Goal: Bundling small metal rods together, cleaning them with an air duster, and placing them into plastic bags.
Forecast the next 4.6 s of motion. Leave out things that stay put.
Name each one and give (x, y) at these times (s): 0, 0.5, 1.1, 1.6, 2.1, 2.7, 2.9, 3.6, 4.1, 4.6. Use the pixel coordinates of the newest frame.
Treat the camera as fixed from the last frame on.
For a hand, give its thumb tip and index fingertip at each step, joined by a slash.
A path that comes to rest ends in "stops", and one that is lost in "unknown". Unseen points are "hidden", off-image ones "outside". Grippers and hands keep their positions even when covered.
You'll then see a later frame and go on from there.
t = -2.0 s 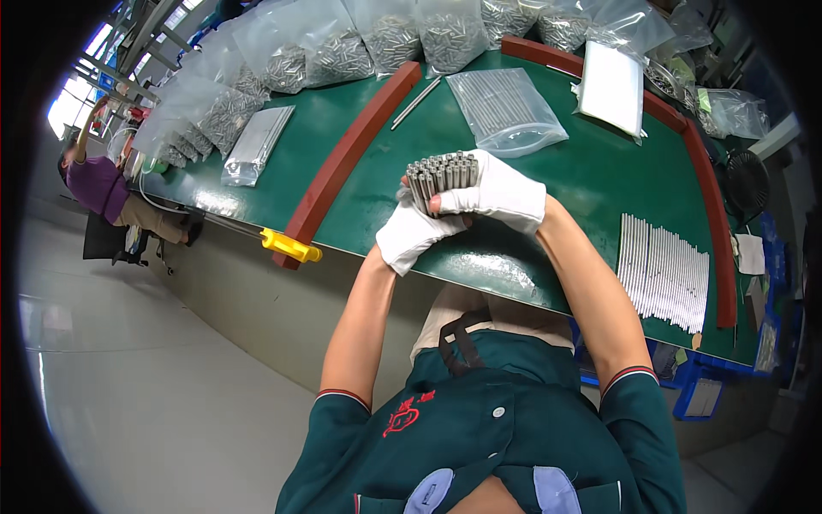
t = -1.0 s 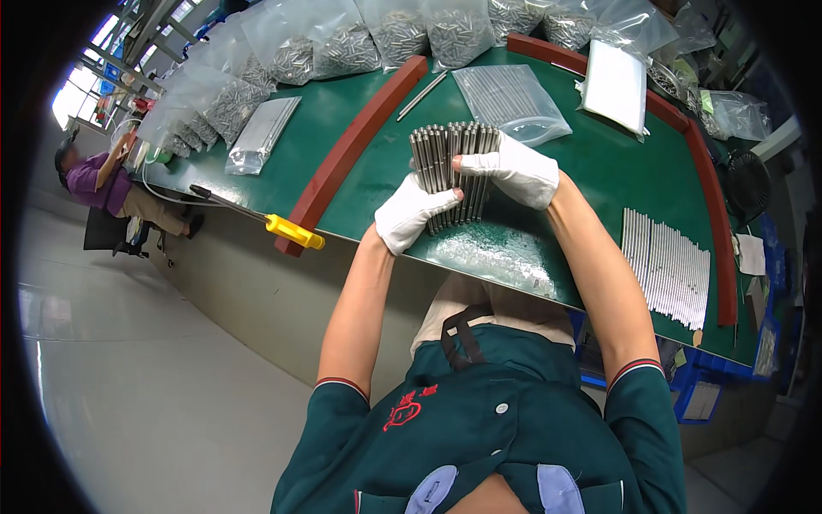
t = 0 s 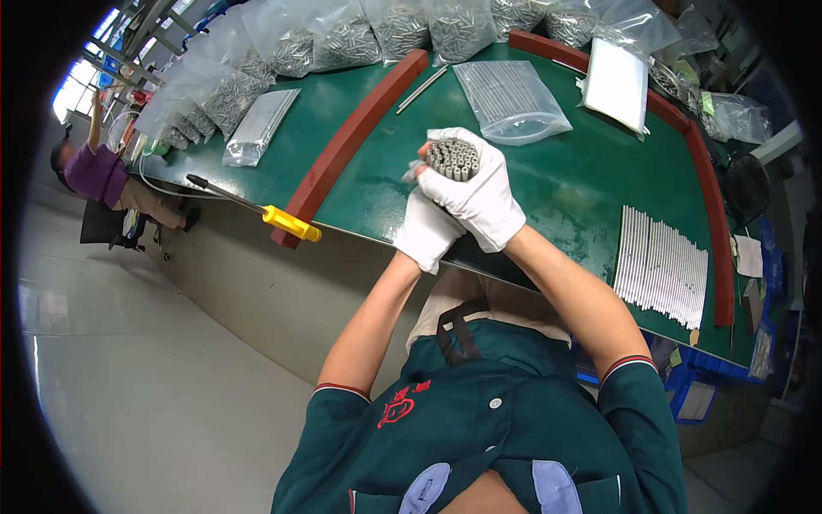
bundle of metal rods: (451, 161) (387, 281) (389, 338) (385, 337) (369, 348) (359, 349) (364, 352) (377, 366) stops
yellow air duster gun: (289, 224) (289, 224) (289, 224) (289, 224) (289, 224) (324, 254) (322, 298) (401, 316) stops
left hand: (475, 199)/(468, 163) (346, 275)/(371, 248) (374, 329)/(387, 324) (367, 342)/(377, 327) (360, 339)/(370, 341) (349, 349)/(359, 346) (352, 353)/(362, 355) (357, 366)/(364, 365) (354, 367)/(360, 366) (351, 368)/(358, 367)
right hand: (416, 172)/(421, 143) (359, 297)/(355, 262) (366, 359)/(358, 341) (367, 361)/(349, 327) (343, 298)/(332, 236) (311, 255)/(310, 241) (337, 316)/(300, 285) (416, 322)/(419, 301) (418, 328)/(432, 304) (420, 320)/(432, 297)

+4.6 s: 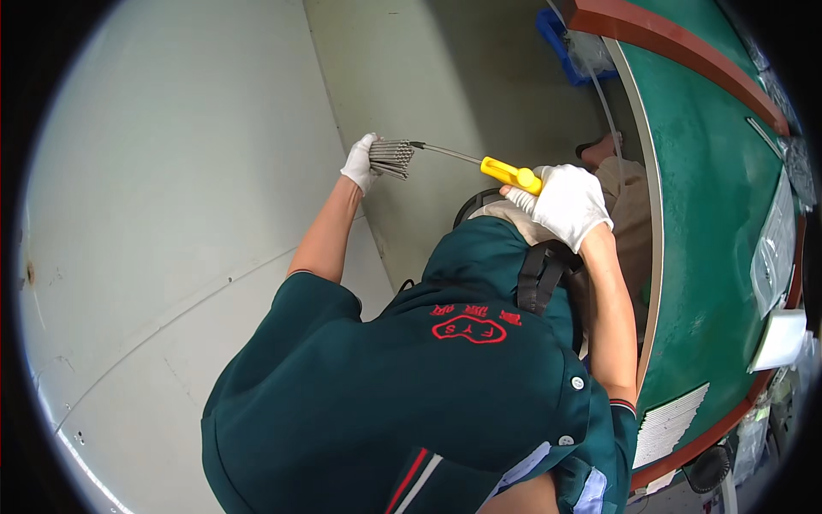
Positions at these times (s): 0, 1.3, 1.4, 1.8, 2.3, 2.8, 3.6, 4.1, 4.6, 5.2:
right hand: (504, 193)/(535, 191) (492, 188)/(529, 193) (492, 189)/(528, 194) (489, 193)/(526, 194) (489, 192)/(525, 200) (490, 195)/(524, 198) (489, 194)/(523, 203) stops

